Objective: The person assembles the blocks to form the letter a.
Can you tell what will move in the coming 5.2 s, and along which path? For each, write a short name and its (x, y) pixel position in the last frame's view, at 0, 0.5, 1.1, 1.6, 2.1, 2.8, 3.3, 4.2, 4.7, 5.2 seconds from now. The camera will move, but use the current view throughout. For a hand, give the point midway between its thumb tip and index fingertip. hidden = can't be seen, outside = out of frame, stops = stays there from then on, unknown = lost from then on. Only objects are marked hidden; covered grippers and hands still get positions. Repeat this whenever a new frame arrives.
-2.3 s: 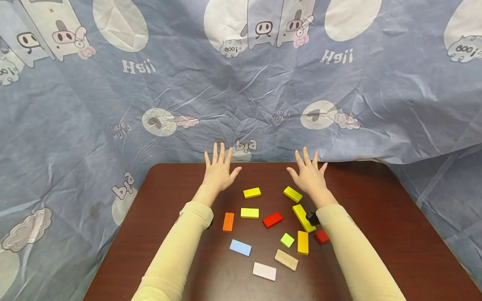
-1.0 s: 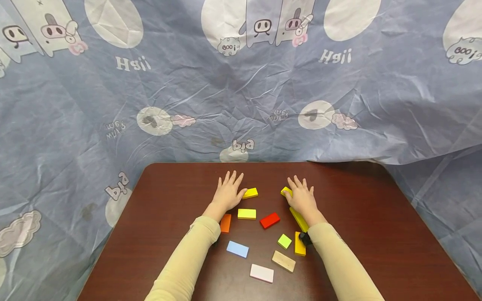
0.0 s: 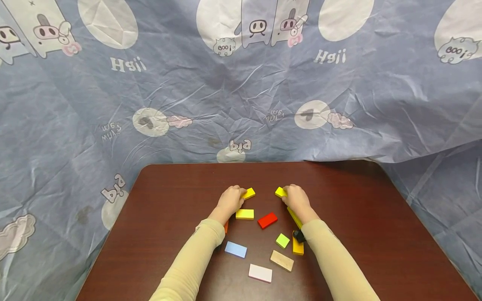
short yellow block: (283, 194) (267, 194) (262, 193) stops
long yellow block: (296, 220) (296, 220) (296, 220) (296, 220) (296, 220) (299, 213) (291, 208) (281, 208) stops
right hand: (290, 194) (273, 194) (268, 193) (268, 192) (284, 190) (302, 214) (294, 207) (284, 207) (282, 206) (286, 202)

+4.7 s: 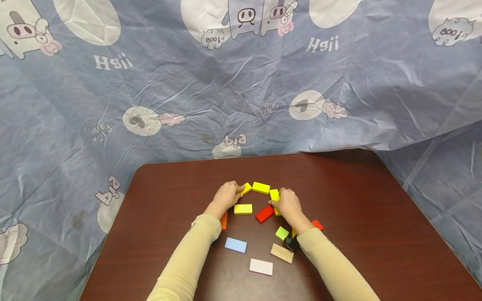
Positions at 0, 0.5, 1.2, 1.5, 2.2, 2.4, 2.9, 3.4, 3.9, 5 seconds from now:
left hand: (249, 191) (248, 191) (249, 190) (253, 190) (273, 214) (272, 214) (270, 215) (272, 217) (271, 211) (249, 209)

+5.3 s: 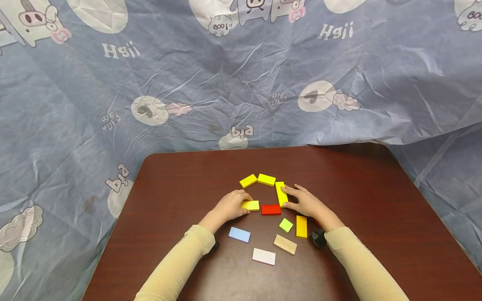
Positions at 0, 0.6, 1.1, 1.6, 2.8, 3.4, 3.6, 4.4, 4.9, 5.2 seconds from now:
small lime green block: (285, 225) (285, 225) (285, 225) (285, 225) (285, 225) (285, 225) (286, 225) (288, 216) (287, 212) (287, 211)
left hand: (256, 207) (258, 212) (261, 211) (270, 211) stops

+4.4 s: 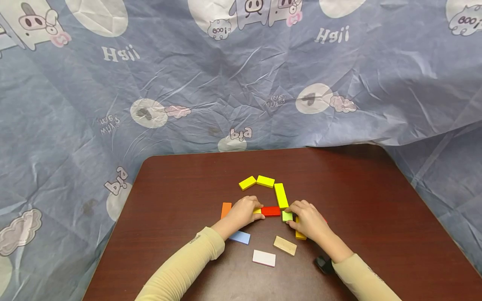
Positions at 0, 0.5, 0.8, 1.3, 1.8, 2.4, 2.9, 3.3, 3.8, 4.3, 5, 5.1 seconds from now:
golden yellow block: (300, 232) (300, 232) (300, 232) (300, 232) (300, 232) (300, 232) (301, 226) (302, 227) (297, 229) (287, 228) stops
right hand: (292, 218) (290, 216) (290, 215) (290, 209) (290, 208) (292, 208) (303, 223) (304, 226) (300, 229) (293, 233) stops

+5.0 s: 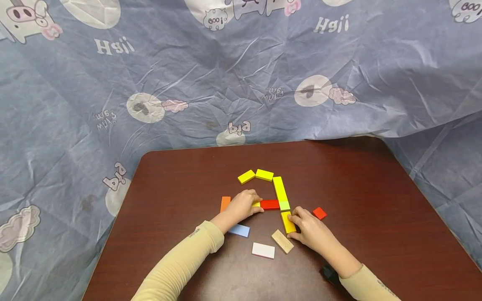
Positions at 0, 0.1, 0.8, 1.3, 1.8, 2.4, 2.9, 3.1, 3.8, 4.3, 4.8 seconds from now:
right hand: (293, 227) (293, 227) (293, 225) (292, 213) (289, 203) stops

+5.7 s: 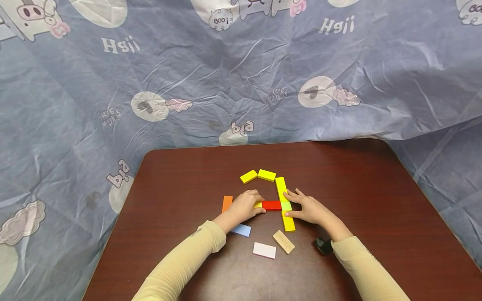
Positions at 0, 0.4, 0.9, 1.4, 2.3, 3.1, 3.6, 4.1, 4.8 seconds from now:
orange block: (227, 203) (227, 203) (227, 203) (228, 203) (236, 217) (238, 216) (238, 217) (241, 212) (241, 212)
left hand: (271, 206) (270, 200) (239, 193) (235, 201) (244, 216) (247, 216) (243, 211) (254, 233) (254, 238)

